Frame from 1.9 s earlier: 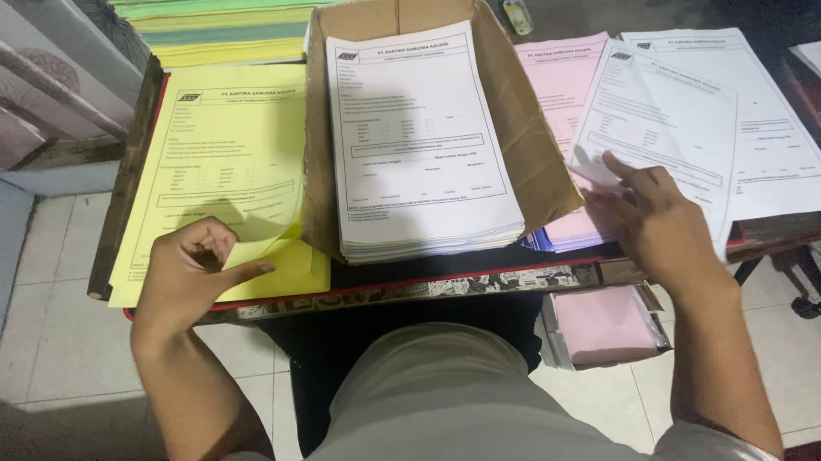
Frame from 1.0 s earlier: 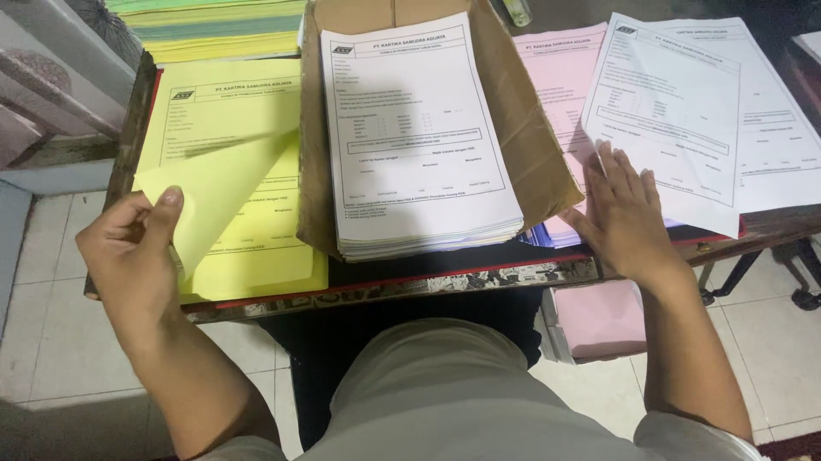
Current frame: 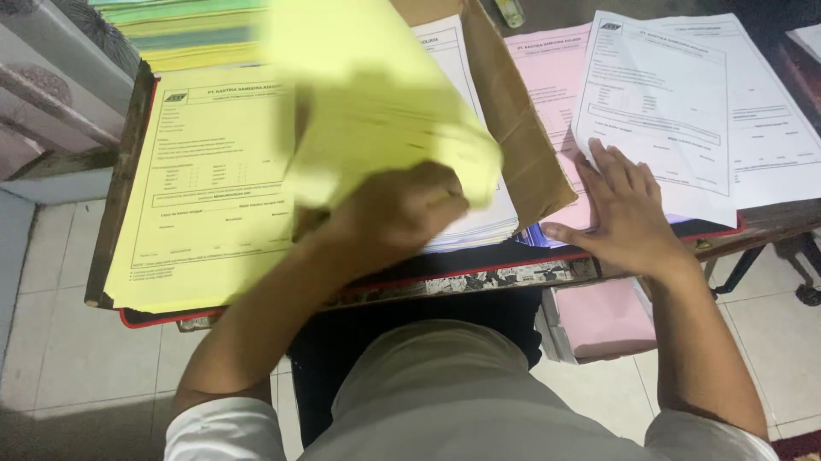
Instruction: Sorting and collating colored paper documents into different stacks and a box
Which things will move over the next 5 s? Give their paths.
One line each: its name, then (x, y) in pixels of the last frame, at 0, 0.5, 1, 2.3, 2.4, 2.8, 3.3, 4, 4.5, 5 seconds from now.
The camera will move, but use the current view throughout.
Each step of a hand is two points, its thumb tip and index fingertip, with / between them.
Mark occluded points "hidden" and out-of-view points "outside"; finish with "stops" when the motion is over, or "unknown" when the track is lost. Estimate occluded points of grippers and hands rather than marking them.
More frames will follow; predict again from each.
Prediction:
yellow form sheet: (378, 102) (446, 140) (414, 131) (413, 132) (415, 132) (416, 158) (408, 152) (376, 257) hidden hidden
white form sheet: (658, 113) (656, 113) (656, 114) (603, 107) (603, 115) hidden hidden (396, 113) (409, 148) (405, 163)
pink form sheet: (552, 87) (552, 87) (552, 87) (573, 154) (592, 198) (660, 78) (668, 101) (429, 142) (362, 222) (332, 211)
pink form sheet: hidden hidden hidden hidden hidden hidden (588, 142) (601, 132) stops
left hand: (459, 205)/(447, 204) (448, 255)/(436, 177) (451, 256)/(395, 179) (475, 287)/(469, 230) (434, 290)/(436, 202) (408, 283)/(402, 211) (409, 245)/(375, 177) (254, 180)/(276, 137) (353, 200)/(307, 155) (377, 245)/(338, 188)
right hand: (546, 229)/(577, 155) (559, 210)/(566, 157) (548, 232)/(567, 151) (594, 197)/(617, 186) (577, 211)/(582, 215) (733, 91)/(741, 103) (727, 76)/(746, 71) (399, 233)/(403, 232) (407, 310)/(413, 218) (466, 231)/(466, 172)

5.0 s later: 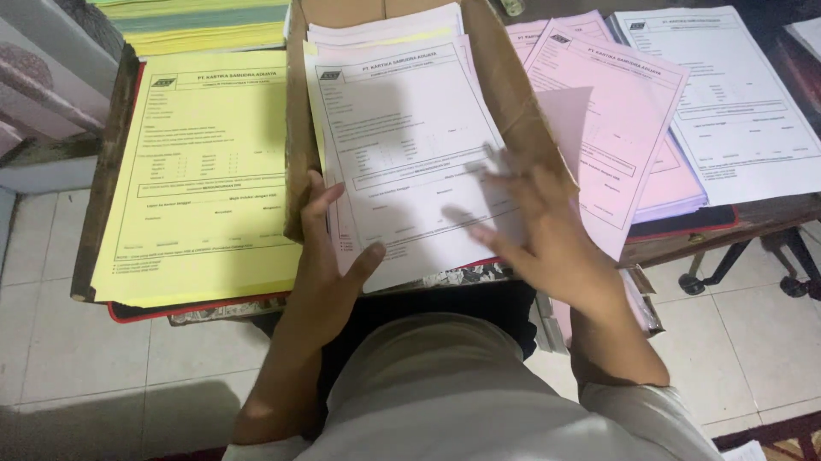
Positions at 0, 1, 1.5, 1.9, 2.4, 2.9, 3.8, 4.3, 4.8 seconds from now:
white form sheet: (408, 160) (405, 133) stops
pink form sheet: (608, 128) (608, 128) (608, 128) (604, 128) (609, 136) (617, 150) stops
white form sheet: (718, 102) (718, 102) (718, 102) (718, 102) (718, 102) (718, 102) (733, 103) (775, 77) (631, 101)
left hand: (380, 245)/(339, 186) (385, 217)/(352, 176) (382, 316)/(389, 281) (276, 243)/(241, 207) (295, 251)/(261, 206) (316, 265)/(268, 204) stops
right hand: (472, 231)/(472, 170) (465, 235)/(497, 150) (535, 249)/(612, 173) (568, 242)/(554, 222) (647, 228)/(636, 214) (693, 186)/(760, 144) (730, 189)/(761, 149) outside/(801, 191) (660, 178)/(639, 162)

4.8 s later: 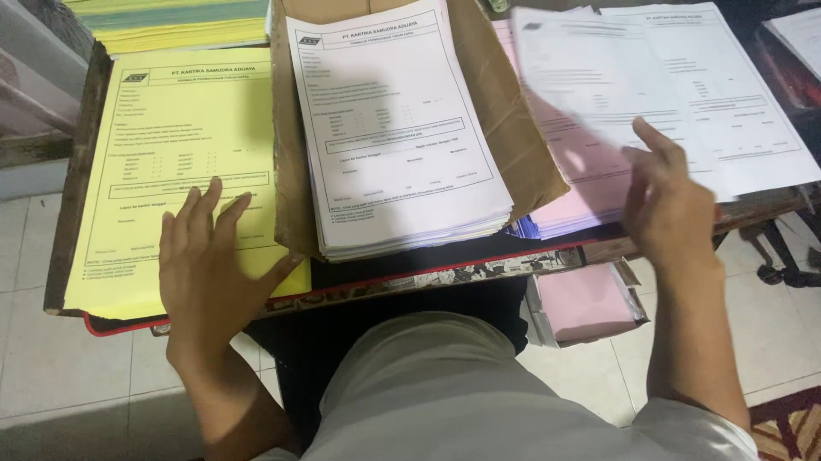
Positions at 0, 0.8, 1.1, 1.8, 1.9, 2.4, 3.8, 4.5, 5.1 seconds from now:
pink form sheet: (584, 160) (584, 160) (570, 189) (638, 112) (646, 110) (578, 129) (379, 157) (400, 119) (390, 105)
yellow form sheet: (183, 177) (183, 177) (183, 177) (169, 103) (222, 96) (396, 132) (298, 217) stops
white form sheet: (609, 90) (584, 78) (595, 88) (605, 121) (607, 125) (616, 156) (392, 138) (383, 170) (389, 162)
yellow form sheet: hidden hidden hidden (149, 189) (149, 189) (149, 189) (31, 129) (149, 163) (163, 174)
left hand: (298, 257)/(246, 200) (297, 258)/(244, 199) (293, 266)/(249, 202) (190, 204)/(204, 193) (286, 191)/(289, 194) (470, 212)/(467, 222) (1, 195)/(9, 186) (229, 223)/(220, 212) (250, 221)/(230, 228)
right hand: (640, 172)/(620, 156) (540, 209)/(552, 163) (565, 192)/(564, 151) (689, 145)/(708, 181) (699, 145)/(712, 179) (592, 194)/(611, 182) (382, 267)/(375, 233) (448, 245)/(474, 164) (459, 278)/(491, 145)

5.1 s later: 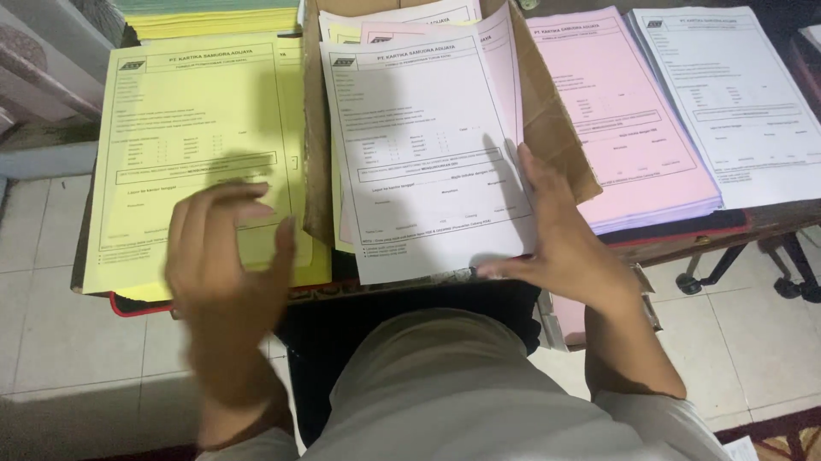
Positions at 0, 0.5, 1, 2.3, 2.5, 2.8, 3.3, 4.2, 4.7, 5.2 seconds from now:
pink form sheet: (503, 90) (499, 73) (496, 72) hidden hidden hidden hidden hidden hidden hidden
white form sheet: (423, 156) (425, 138) (422, 138) (410, 119) (411, 117) (412, 122) (435, 127) stops
white form sheet: (729, 102) (729, 102) (729, 102) (729, 102) (729, 102) (729, 102) (729, 102) (729, 102) (765, 96) (738, 94)
left hand: (285, 208)/(265, 215) (419, 208)/(380, 173) (425, 248)/(380, 188) (401, 239)/(364, 170) (395, 229)/(354, 169) (396, 227)/(355, 165) (218, 287)/(231, 263) (244, 257)/(241, 224) (247, 252)/(242, 222) (290, 248)/(200, 185)
right hand: (482, 277)/(524, 144) (481, 251)/(519, 149) (473, 253)/(518, 136) (453, 250)/(484, 120) (455, 242)/(501, 135) (460, 240)/(498, 142) (739, 159)/outside (717, 193)/(746, 149) (731, 182)/(762, 157) (740, 152)/(775, 119)

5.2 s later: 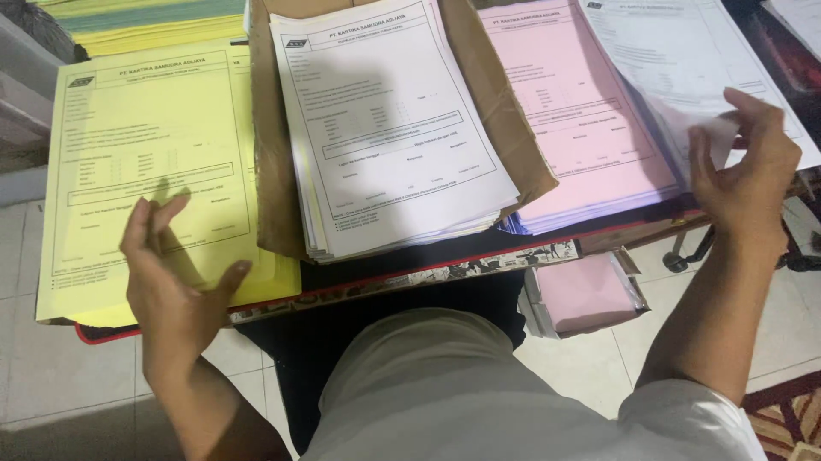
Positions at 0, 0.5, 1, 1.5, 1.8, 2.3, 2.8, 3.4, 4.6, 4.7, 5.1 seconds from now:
yellow form sheet: (151, 177) (152, 178) (150, 179) (149, 174) (142, 186) (346, 138) (407, 147) (326, 13) hidden hidden hidden
white form sheet: (680, 74) (588, 111) (612, 103) (592, 100) (572, 104) (577, 121) (459, 70) (396, 127) (383, 122) (378, 120) (375, 120)
pink form sheet: (575, 109) (575, 109) (575, 109) (574, 145) (576, 181) (593, 165) (512, 145) (471, 126) hidden hidden hidden
left hand: (250, 259)/(143, 203) (281, 272)/(210, 194) (262, 262)/(230, 204) (142, 254)/(151, 228) (166, 216)/(157, 235) (480, 214)/(478, 203) (499, 239)/(500, 209) (356, 202)/(327, 174) (354, 258)/(334, 190) (363, 240)/(308, 168) (378, 236)/(333, 166)
right hand: (700, 130)/(731, 95) (549, 197)/(553, 163) (533, 206)/(546, 157) (614, 164)/(604, 159) (614, 173)/(612, 186) (768, 212)/(748, 217) (713, 173)/(671, 185) (356, 245)/(363, 230) (451, 253)/(467, 135) (453, 225)/(477, 132) (456, 225)/(465, 121)

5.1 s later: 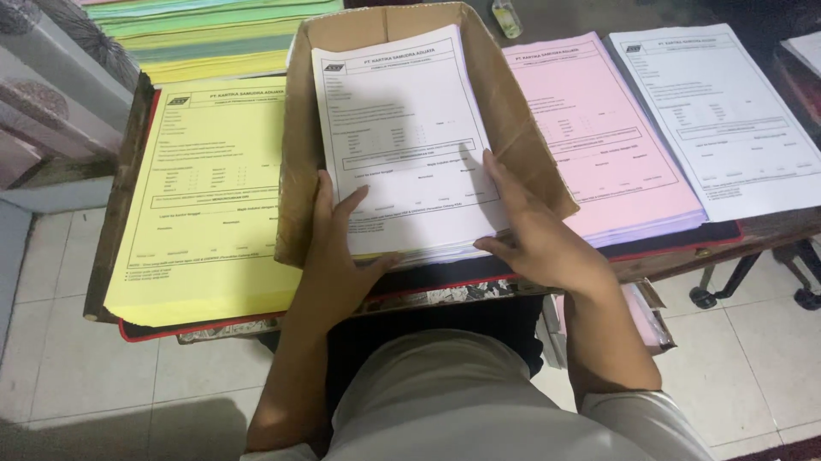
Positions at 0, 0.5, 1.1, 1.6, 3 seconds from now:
white form sheet: (712, 120) (712, 120) (712, 120) (719, 123) (645, 104)
left hand: (402, 254)/(364, 187) (407, 265)/(379, 193) (309, 279)/(256, 210) (302, 273)/(291, 219) (237, 279)/(259, 229)
right hand: (477, 247)/(488, 150) (451, 262)/(464, 168) (684, 199)/(757, 169) (713, 191)/(731, 183) (702, 166)/(701, 184)

